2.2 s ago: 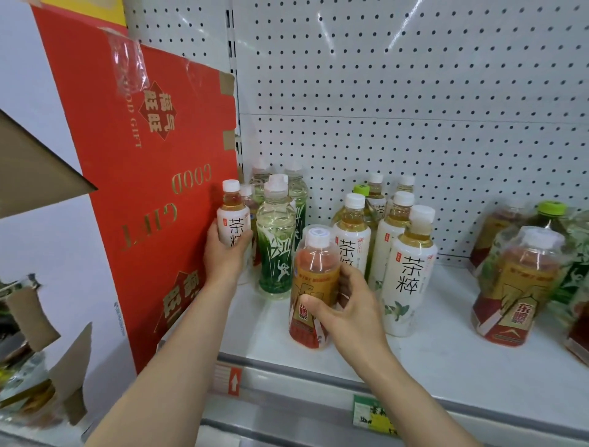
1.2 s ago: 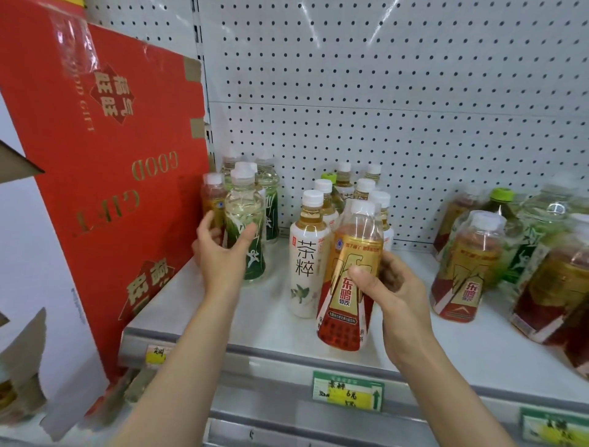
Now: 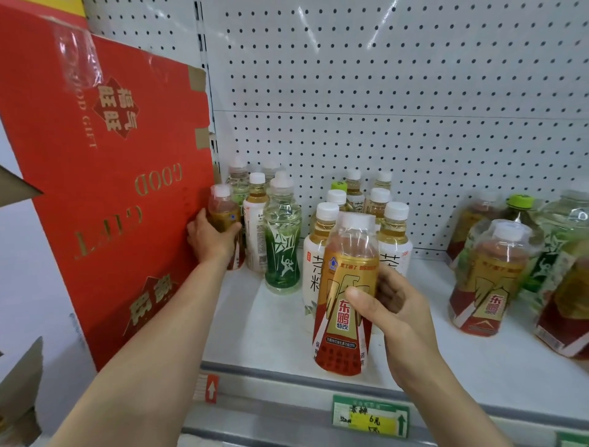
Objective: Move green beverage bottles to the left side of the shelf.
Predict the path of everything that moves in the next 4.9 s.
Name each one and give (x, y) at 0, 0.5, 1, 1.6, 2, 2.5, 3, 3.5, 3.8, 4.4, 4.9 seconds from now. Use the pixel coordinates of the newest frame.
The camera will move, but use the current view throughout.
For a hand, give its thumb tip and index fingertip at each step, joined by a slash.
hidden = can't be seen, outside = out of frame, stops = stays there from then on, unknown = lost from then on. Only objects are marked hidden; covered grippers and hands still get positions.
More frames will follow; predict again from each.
gold and red energy drink bottle: (347, 296) (356, 306) (472, 332) outside outside outside outside outside outside outside outside
gold and red energy drink bottle: (225, 226) (234, 273) (469, 353) outside outside outside outside outside outside (510, 274) (550, 246)
left hand: (239, 223)/(205, 211) (246, 256)/(221, 237) (424, 281)/(389, 261) outside outside outside outside outside/(569, 280) outside/(542, 273) (507, 278)/(475, 242) outside
right hand: (351, 300)/(352, 261) (362, 306)/(360, 274) (484, 322)/(466, 301) outside outside outside outside outside outside outside outside

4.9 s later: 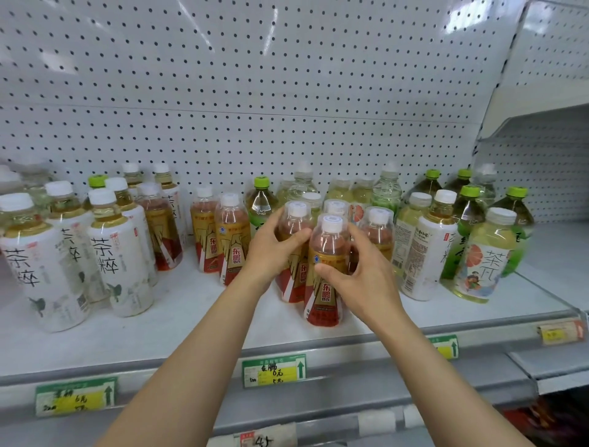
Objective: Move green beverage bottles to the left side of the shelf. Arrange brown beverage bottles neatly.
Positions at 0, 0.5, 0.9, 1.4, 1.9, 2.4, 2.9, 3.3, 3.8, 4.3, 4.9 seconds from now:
gold and red energy drink bottle: (328, 272) (303, 262) (324, 254) (334, 250) (340, 233) stops
gold and red energy drink bottle: (294, 253) (229, 262) (226, 261) (221, 255) stops
grapefruit-label tea bottle: (313, 205) (313, 205) (313, 205) (308, 240) (297, 250) (323, 269) (343, 280) (357, 272) (356, 271) (357, 281) (483, 274)
large green tea bottle: (260, 212) (260, 212) (260, 212) (260, 212) (260, 212) (260, 212) (275, 227) (295, 258) (296, 265) (299, 267) (328, 254)
left hand: (312, 231)/(292, 205) (241, 232)/(233, 212) (238, 230)/(217, 204) (318, 198)/(300, 185) (306, 213)/(303, 205) (314, 203)/(314, 206) (277, 188)/(268, 171) (295, 204)/(297, 184) (318, 264)/(280, 217) (312, 287)/(283, 234) (342, 275)/(310, 239)
right hand: (313, 264)/(344, 217) (291, 252)/(323, 209) (315, 244)/(343, 209) (332, 242)/(357, 204) (323, 244)/(349, 206) (315, 269)/(327, 238) (337, 279)/(350, 250) (346, 275)/(358, 241) (349, 270)/(360, 243) (358, 282)/(369, 253) (463, 280)/(479, 249)

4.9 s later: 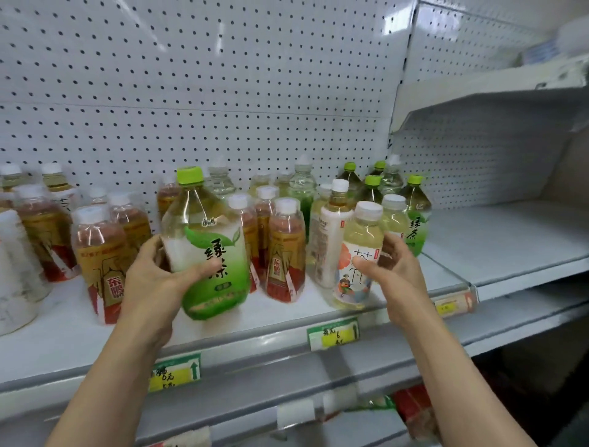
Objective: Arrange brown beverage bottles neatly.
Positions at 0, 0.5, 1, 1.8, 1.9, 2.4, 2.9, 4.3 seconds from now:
large green tea bottle: (204, 247) (279, 255) (280, 261) (304, 257) (319, 254) (361, 248) (375, 244) (385, 245)
white-label tea bottle: (333, 233) (333, 233) (333, 233) (346, 196) (377, 183) (424, 213) (417, 241) (383, 239)
left hand: (218, 267)/(194, 234) (282, 275)/(249, 243) (283, 280)/(252, 251) (310, 284)/(280, 249) (332, 283)/(295, 246) (366, 264)/(333, 234) (391, 258)/(342, 224) (309, 176)/(288, 171)
right hand: (354, 264)/(370, 233) (343, 251)/(361, 221) (324, 205)/(354, 174) (340, 192)/(353, 152) (373, 167)/(391, 133) (421, 199)/(438, 161) (423, 222)/(420, 186) (386, 220)/(383, 184)

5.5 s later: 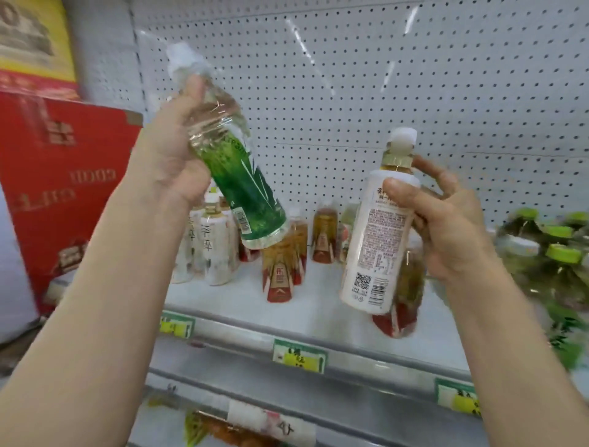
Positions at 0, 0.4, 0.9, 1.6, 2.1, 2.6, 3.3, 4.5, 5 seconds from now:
white-label tea bottle: hidden (176, 238) (176, 238) (176, 238) (176, 238) (176, 238) (168, 243) (234, 257) (234, 257)
green sports drink bottle: hidden hidden (171, 219) (171, 219) (171, 219) (171, 219) (146, 219) (64, 199) (64, 199)
white-label tea bottle: (379, 224) (228, 228) (181, 233) (175, 240) (178, 241) (155, 231) stops
green sports drink bottle: (230, 152) (121, 225) (106, 224) (118, 222) (122, 216) (98, 190) stops
white-label tea bottle: hidden hidden (149, 203) (149, 203) (149, 203) (149, 203) (149, 203) (149, 203) (171, 217)
left hand: (208, 86)/(229, 100) (124, 178)/(137, 182) (125, 197)/(130, 191) (132, 234)/(122, 219) (132, 226)/(132, 213) (143, 188)/(135, 173) (147, 186)/(146, 181) (141, 171)/(133, 155) (174, 188)/(171, 177)
right hand: (389, 191)/(406, 158) (229, 203)/(268, 176) (176, 217)/(216, 191) (169, 230)/(197, 201) (177, 233)/(203, 207) (133, 200)/(166, 175) (133, 212)/(145, 194) (203, 214)/(218, 208) (204, 215)/(220, 212)

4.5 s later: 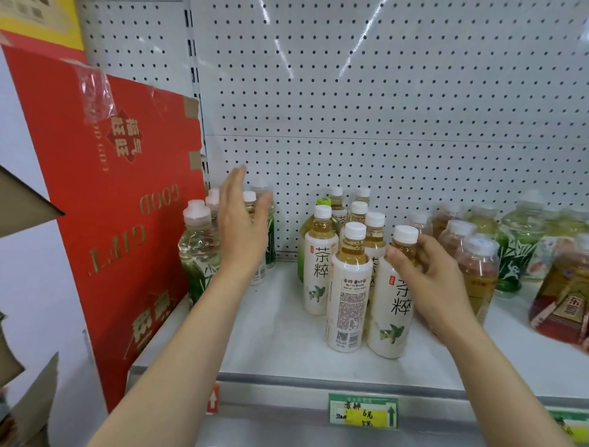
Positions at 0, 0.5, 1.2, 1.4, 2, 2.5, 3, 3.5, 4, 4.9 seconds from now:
white-label tea bottle: (395, 295) (394, 295) (394, 294) (394, 294) (393, 294) (392, 294) (397, 290) (383, 291) (378, 290) (375, 292)
white-label tea bottle: (252, 235) (260, 243) (304, 282) (310, 284) (306, 288) (306, 288) (306, 288) (306, 288) (306, 288) (300, 290)
large green tea bottle: (308, 240) (308, 240) (308, 240) (308, 240) (318, 216) (286, 250) (268, 273) (253, 286) (235, 294) (439, 327)
left hand: (267, 190)/(243, 165) (265, 204)/(254, 189) (316, 233)/(306, 216) (322, 240)/(318, 219) (328, 203)/(324, 203) (295, 208)/(295, 205) (291, 253)/(259, 225) (274, 289)/(228, 253) (252, 303)/(211, 257) (343, 320)/(295, 270)
right hand: (387, 249)/(394, 236) (393, 251)/(394, 241) (395, 247)/(401, 242) (398, 251)/(401, 242) (399, 257)/(398, 244) (398, 257)/(399, 244) (353, 329)/(394, 294) (335, 326)/(389, 297) (358, 325)/(382, 301) (448, 362)/(437, 315)

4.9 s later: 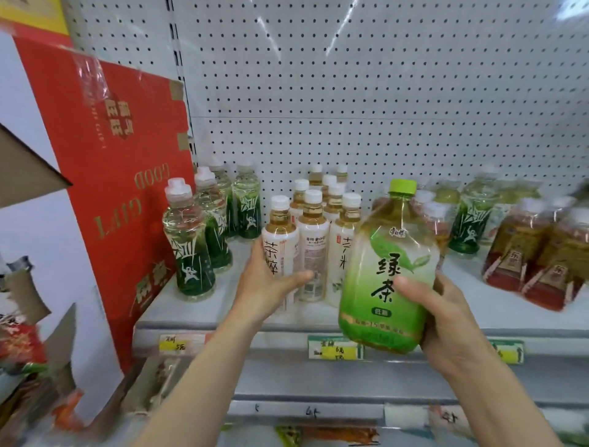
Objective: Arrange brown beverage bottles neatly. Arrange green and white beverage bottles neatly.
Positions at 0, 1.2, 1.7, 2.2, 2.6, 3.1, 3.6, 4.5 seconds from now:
white-label tea bottle: (312, 247) (301, 242) (264, 232) stops
white-label tea bottle: (281, 251) (277, 211) (277, 211) (277, 211) hidden hidden hidden hidden
large green tea bottle: (390, 269) (400, 273) (399, 265) (433, 263) (445, 263) (455, 266) (466, 269) (464, 253)
gold and red energy drink bottle: hidden hidden hidden (348, 219) (348, 219) (353, 224) (386, 233) (417, 234)
left hand: (315, 270)/(276, 234) (316, 243)/(289, 222) (320, 238)/(275, 214) (367, 253)/(326, 224) (364, 233)/(317, 214) (362, 196)/(338, 177) (394, 202)/(381, 188) (419, 230)/(407, 212)
right hand: (392, 290)/(389, 260) (402, 286)/(398, 266) (397, 280)/(401, 258) (447, 280)/(431, 253) (461, 282)/(440, 253) (470, 288)/(448, 254) (481, 294)/(458, 259) (467, 270)/(468, 246)

